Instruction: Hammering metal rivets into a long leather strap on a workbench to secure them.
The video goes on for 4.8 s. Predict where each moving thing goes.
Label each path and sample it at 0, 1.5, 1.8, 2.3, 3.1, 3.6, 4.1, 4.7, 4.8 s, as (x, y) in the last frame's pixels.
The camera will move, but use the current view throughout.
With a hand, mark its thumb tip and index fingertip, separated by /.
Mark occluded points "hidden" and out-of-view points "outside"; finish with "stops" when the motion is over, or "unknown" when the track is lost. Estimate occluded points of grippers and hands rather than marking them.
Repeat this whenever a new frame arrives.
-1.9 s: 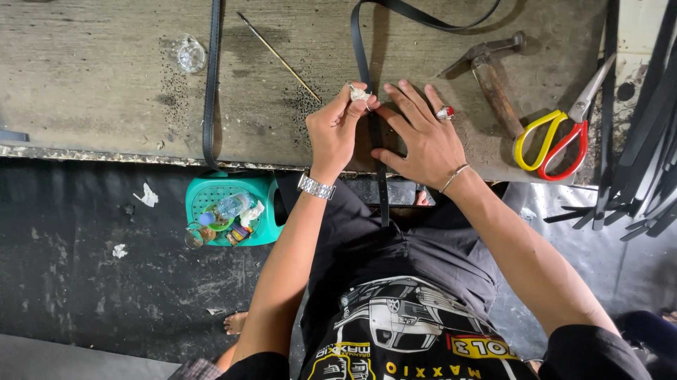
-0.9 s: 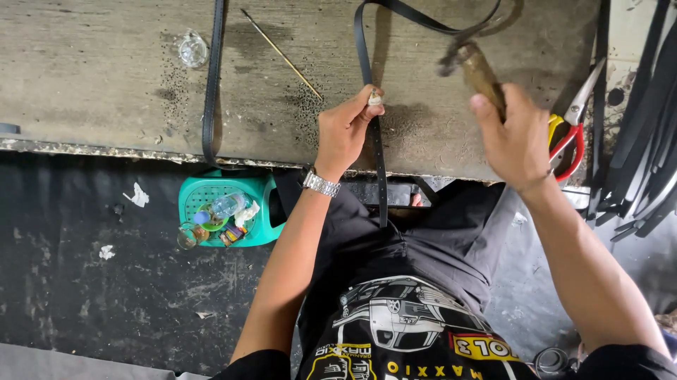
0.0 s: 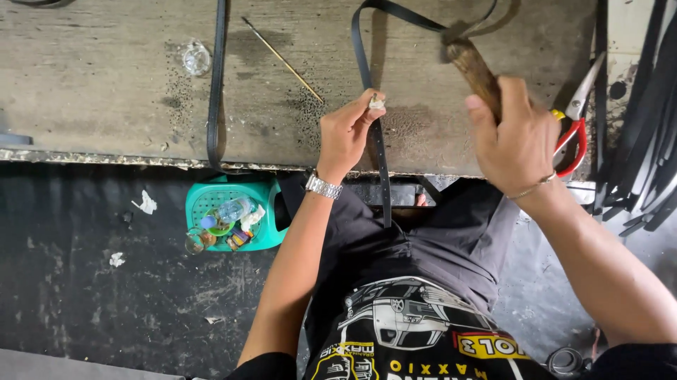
wooden-handled hammer: (478, 76) (489, 85) (489, 85) (492, 80) (452, 91) (489, 83) (486, 89) stops
metal punch wrapped in white tape: (377, 103) (360, 93) (360, 93) (371, 100) (374, 105) (372, 103) (366, 101) (342, 92) (345, 91)
left hand: (381, 110)/(381, 92) (362, 97)/(363, 83) (362, 97)/(364, 83) (375, 106)/(377, 91) (378, 111)/(383, 96) (376, 107)/(384, 97) (368, 104)/(376, 96) (337, 93)/(347, 83) (339, 93)/(350, 83)
right hand: (471, 100)/(496, 91) (371, 149)/(378, 113) (372, 149)/(379, 113) (484, 102)/(528, 91) (442, 125)/(467, 116) (485, 107)/(505, 91) (369, 136)/(379, 100) (369, 148)/(372, 108) (369, 149)/(373, 108)

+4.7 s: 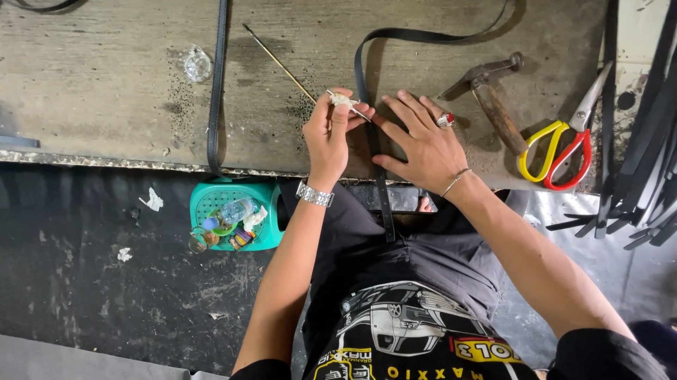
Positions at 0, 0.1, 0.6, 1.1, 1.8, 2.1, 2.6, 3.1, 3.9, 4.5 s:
wooden-handled hammer: (490, 101) (490, 101) (490, 101) (490, 101) (472, 86) (420, 105) (476, 87) (488, 99) stops
metal punch wrapped in white tape: (344, 102) (346, 102) (353, 104) (356, 104) (372, 114) (371, 112) (371, 113) (370, 115) (353, 200) (350, 193)
long black leather strap: (360, 72) (361, 72) (361, 70) (361, 70) (361, 72) (361, 72) (361, 72) (362, 73) (359, 87) (365, 84)
left hand: (338, 104)/(349, 94) (340, 104)/(352, 94) (350, 105)/(359, 95) (354, 107)/(361, 96) (372, 117)/(378, 110) (373, 117)/(376, 108) (373, 118)/(377, 107) (373, 118)/(377, 109) (382, 201)/(364, 206) (379, 194)/(364, 202)
right hand: (370, 159)/(375, 118) (371, 159)/(375, 118) (371, 155)/(377, 119) (371, 155)/(377, 120) (472, 112)/(492, 105) (420, 131)/(441, 118) (469, 111)/(494, 98) (369, 159)/(389, 112) (381, 150)/(385, 115) (403, 191)/(383, 193)

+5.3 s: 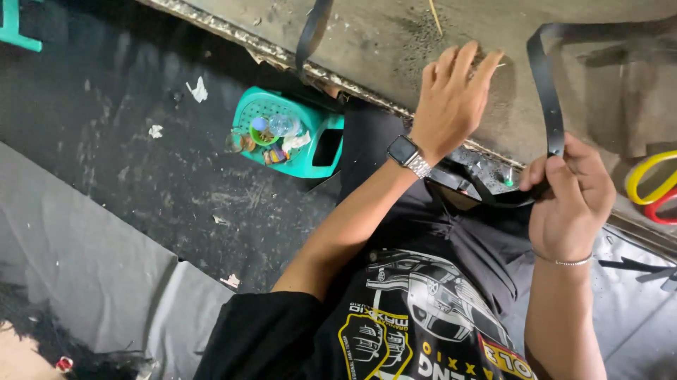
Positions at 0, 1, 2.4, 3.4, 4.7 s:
long black leather strap: (543, 76) (525, 67) hidden hidden hidden
left hand: (483, 79)/(497, 53) (529, 11)/(558, 16) outside (665, 202)/(673, 207) (674, 186)/(674, 191)
right hand: (554, 160)/(559, 143) (579, 215)/(576, 190) unknown

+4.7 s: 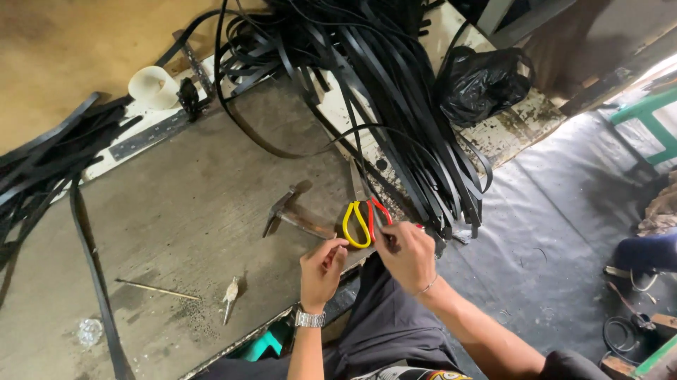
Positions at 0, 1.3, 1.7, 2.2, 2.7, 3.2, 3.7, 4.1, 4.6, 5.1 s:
metal punch wrapped in white tape: (231, 297) (231, 297) (231, 297) (231, 297) (231, 297) (231, 297) (227, 291) (223, 276) (241, 273) (241, 278)
long black leather strap: (344, 142) (227, 245) (197, 243) (184, 255) (195, 258) stops
left hand: (341, 248)/(347, 246) (264, 300)/(283, 305) (271, 314)/(288, 317) (269, 310)/(290, 321) (271, 312)/(288, 324) (272, 313)/(289, 325) (217, 305)/(200, 299) (211, 290)/(201, 280) (230, 284)/(221, 273) (232, 288)/(221, 279)
right hand: (376, 232)/(381, 232) (232, 205)/(228, 208) (188, 198)/(191, 210) (244, 281)/(231, 272) (245, 279)/(237, 271) (249, 297)/(234, 278) (252, 308)/(232, 276) (250, 310)/(232, 278) (251, 322)/(230, 276) (251, 323)/(229, 276)

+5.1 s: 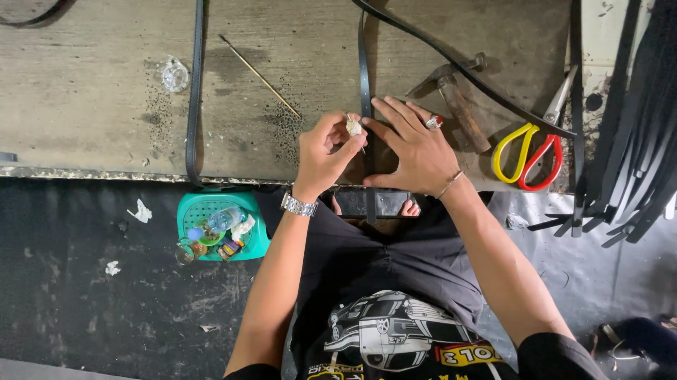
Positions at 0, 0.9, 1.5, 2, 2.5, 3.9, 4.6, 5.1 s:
left hand: (363, 135)/(356, 118) (354, 127)/(348, 115) (354, 127)/(346, 111) (355, 126)/(355, 111) (351, 128)/(358, 115) (359, 128)/(360, 110) (362, 130)/(364, 113) (357, 126)/(358, 110)
right hand: (357, 183)/(365, 121) (357, 184)/(362, 128) (361, 170)/(367, 115) (364, 179)/(367, 112) stops

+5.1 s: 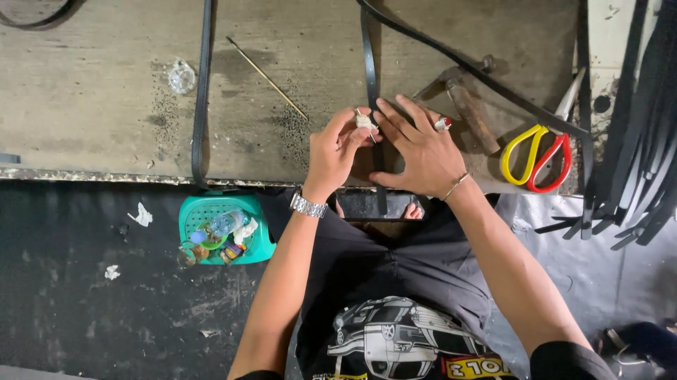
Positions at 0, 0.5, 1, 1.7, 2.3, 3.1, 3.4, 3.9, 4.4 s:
metal punch wrapped in white tape: (365, 122) (366, 124) (367, 124) (370, 128) (366, 126) (365, 123) (365, 123) (376, 137) (381, 139)
left hand: (366, 127)/(367, 111) (366, 127)/(368, 113) (368, 128)/(370, 114) (372, 134)/(371, 119) (368, 130)/(369, 119) (365, 127)/(368, 116) (366, 128)/(368, 116) (382, 143)/(379, 125) (384, 146)/(387, 128)
right hand: (373, 177)/(375, 114) (371, 177)/(374, 114) (370, 177)/(374, 114) (372, 178)/(374, 116) (370, 178)/(375, 116) (372, 175)/(376, 117) (371, 176)/(376, 118) (371, 180)/(377, 116) (464, 127)/(485, 113)

